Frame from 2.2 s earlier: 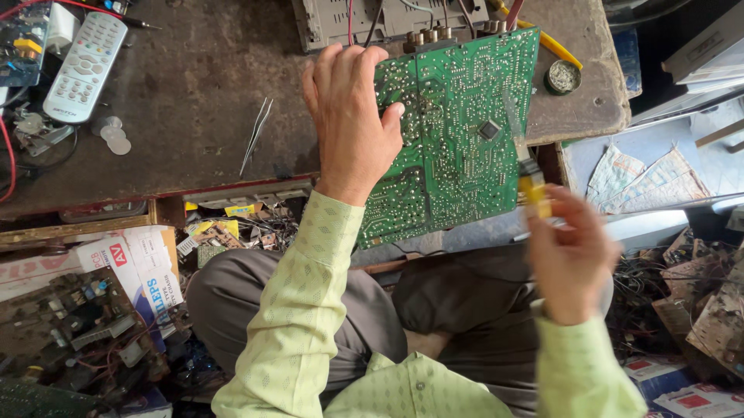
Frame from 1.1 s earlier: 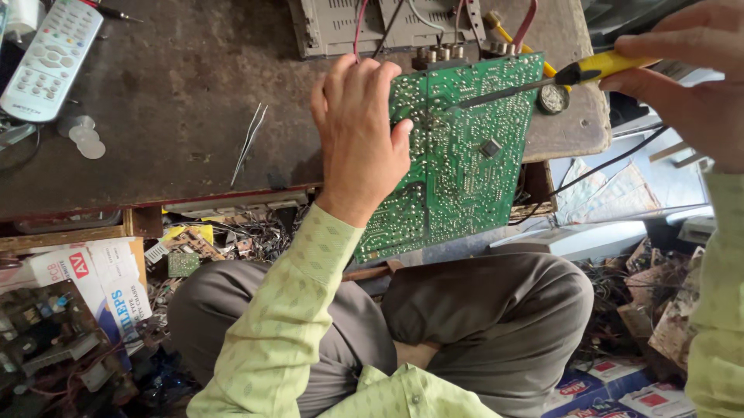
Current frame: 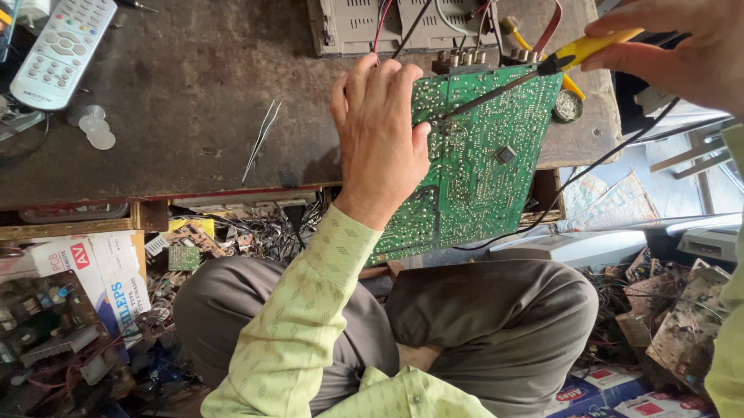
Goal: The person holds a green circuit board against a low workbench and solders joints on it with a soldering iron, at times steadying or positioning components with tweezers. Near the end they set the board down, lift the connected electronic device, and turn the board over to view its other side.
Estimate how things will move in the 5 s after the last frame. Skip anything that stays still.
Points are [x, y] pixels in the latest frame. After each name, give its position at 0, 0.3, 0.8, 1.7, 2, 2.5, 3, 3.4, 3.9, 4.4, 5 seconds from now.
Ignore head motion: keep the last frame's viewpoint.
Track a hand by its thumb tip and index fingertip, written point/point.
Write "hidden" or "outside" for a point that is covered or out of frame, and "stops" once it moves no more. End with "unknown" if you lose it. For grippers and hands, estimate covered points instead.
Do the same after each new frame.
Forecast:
green circuit board: [453, 163] [459, 168] [480, 177] [491, 177] [489, 175] [493, 177] [520, 193] [522, 189] [517, 188] [512, 186] [519, 191]
yellow-handled soldering iron: [551, 65] [571, 79] [556, 202] [514, 197] [510, 199] [503, 203] [611, 219] [545, 233] [507, 216] [491, 213] [524, 211]
left hand: [427, 129]/[417, 74] [427, 132]/[419, 77] [432, 134]/[426, 81] [434, 134]/[430, 80] [434, 134]/[430, 83] [434, 135]/[431, 83] [447, 135]/[445, 84] [439, 141]/[438, 93] stops
right hand: [578, 69]/[580, 33] [610, 86]/[613, 44] [572, 231]/[589, 207] [529, 224]/[537, 206] [522, 226]/[530, 209] [512, 231]/[524, 214] [621, 240]/[635, 232] [564, 263]/[574, 247] [521, 243]/[527, 226] [506, 240]/[505, 222] [541, 239]/[543, 223]

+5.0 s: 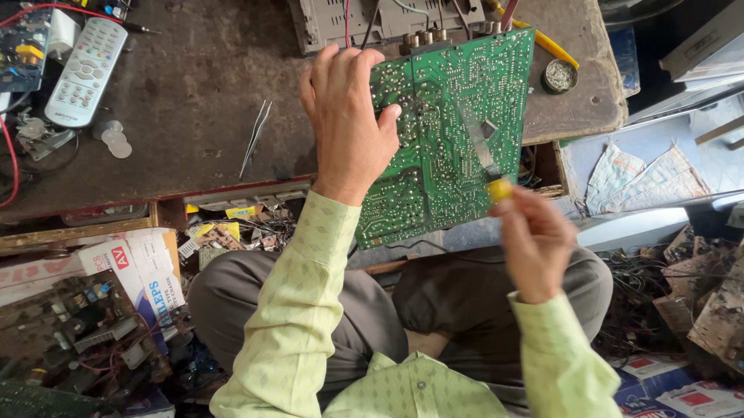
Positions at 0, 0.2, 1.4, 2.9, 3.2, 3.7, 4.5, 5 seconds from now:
green circuit board: [436, 138] [442, 141] [428, 135] [429, 131] [432, 131] [432, 131] [433, 133] [439, 173]
yellow-handled soldering iron: [494, 175] [683, 167] hidden hidden hidden hidden hidden hidden
left hand: [397, 109]/[379, 59] [400, 111]/[382, 62] [265, 138]/[225, 114] [335, 175]/[330, 163] [341, 181]/[336, 172] [343, 181]/[340, 175] [339, 170]/[338, 159] [377, 214]/[367, 198]
right hand: [513, 202]/[515, 186] [663, 220]/[675, 211] [435, 180]/[440, 173] [521, 201]/[521, 185] [521, 177]/[525, 156] [521, 173]/[523, 155] [522, 178]/[520, 161] [501, 223]/[493, 201]

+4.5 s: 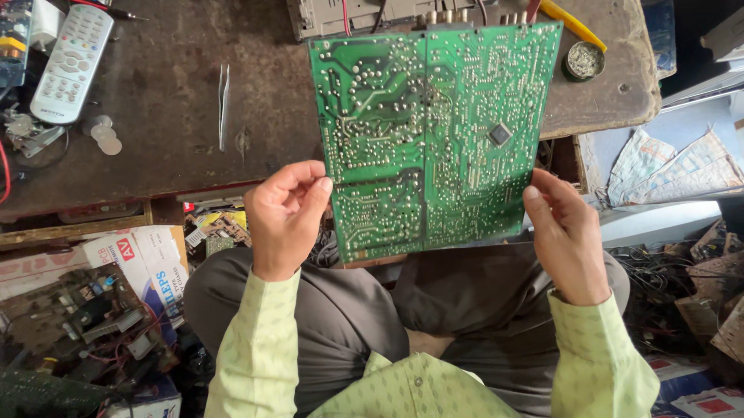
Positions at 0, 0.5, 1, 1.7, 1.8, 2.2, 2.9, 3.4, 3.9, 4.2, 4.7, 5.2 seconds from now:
green circuit board: [431, 139] [436, 189] [446, 152] [432, 176] [434, 169] [382, 174] [361, 155] stops
wooden tool drawer: [560, 160] [560, 160] [560, 160] [560, 160] [560, 160] [560, 160] [560, 160] [484, 208] [474, 207] stops
red-handled screwdriver: hidden hidden hidden hidden hidden hidden hidden hidden hidden hidden [545, 230] [548, 304]
left hand: [327, 183]/[326, 170] [356, 250]/[346, 231] [431, 325]/[426, 330] [431, 311]/[434, 303] [435, 299]/[434, 295] [452, 263]/[445, 254] [421, 279]/[421, 268] [402, 326]/[399, 317] [390, 298]/[384, 285] [435, 298]/[432, 288] [475, 294]/[470, 267] [584, 341]/[582, 331]
right hand: [528, 191]/[528, 171] [504, 240]/[497, 212] [417, 243]/[378, 219] [363, 205]/[338, 202] [362, 221]/[341, 214] [462, 285]/[455, 269] [559, 173]/[553, 160] [503, 230]/[504, 223] [527, 205]/[531, 196] [474, 198]/[466, 185] [683, 229]/[657, 203] [622, 346]/[624, 305]

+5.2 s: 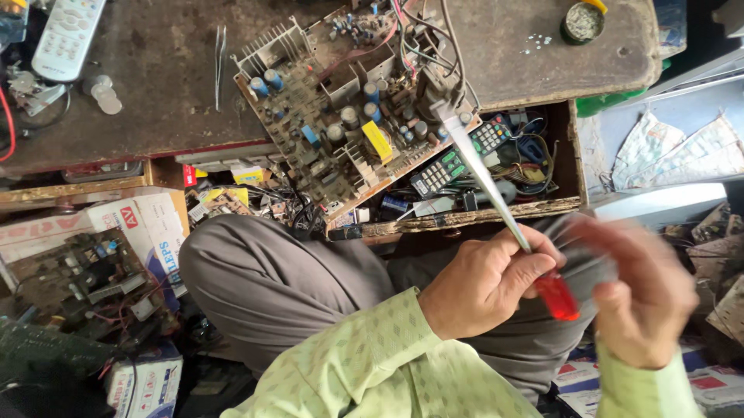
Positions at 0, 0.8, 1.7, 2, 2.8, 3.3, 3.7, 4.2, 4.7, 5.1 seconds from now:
green circuit board: [355, 114] [355, 114] [355, 114] [355, 114] [355, 114] [355, 114] [361, 103] [381, 113] [436, 172] [403, 130]
wooden tool drawer: [465, 172] [465, 172] [465, 172] [465, 172] [465, 172] [465, 172] [465, 172] [481, 164] [540, 133] [540, 133]
red-handled screwdriver: [523, 242] [581, 211] [605, 85] [592, 62] [629, 146] [462, 172] [469, 176] [469, 176] hidden hidden
left hand: [548, 263]/[549, 258] [381, 29]/[372, 6] [398, 28]/outside [400, 23]/outside [348, 52]/[332, 45] [413, 173]/[389, 115] [414, 171]/[376, 100] [409, 184]/[380, 108] [432, 241]/[400, 169] [300, 109]/[367, 119]
right hand: [588, 275]/[592, 239] [610, 259]/[634, 244] [628, 103]/[666, 65] [609, 71]/[640, 25] [644, 169]/[658, 139] [501, 192]/[508, 167] [440, 237]/[453, 234] [437, 216]/[455, 220] [467, 181]/[435, 185] [531, 157]/[509, 146]

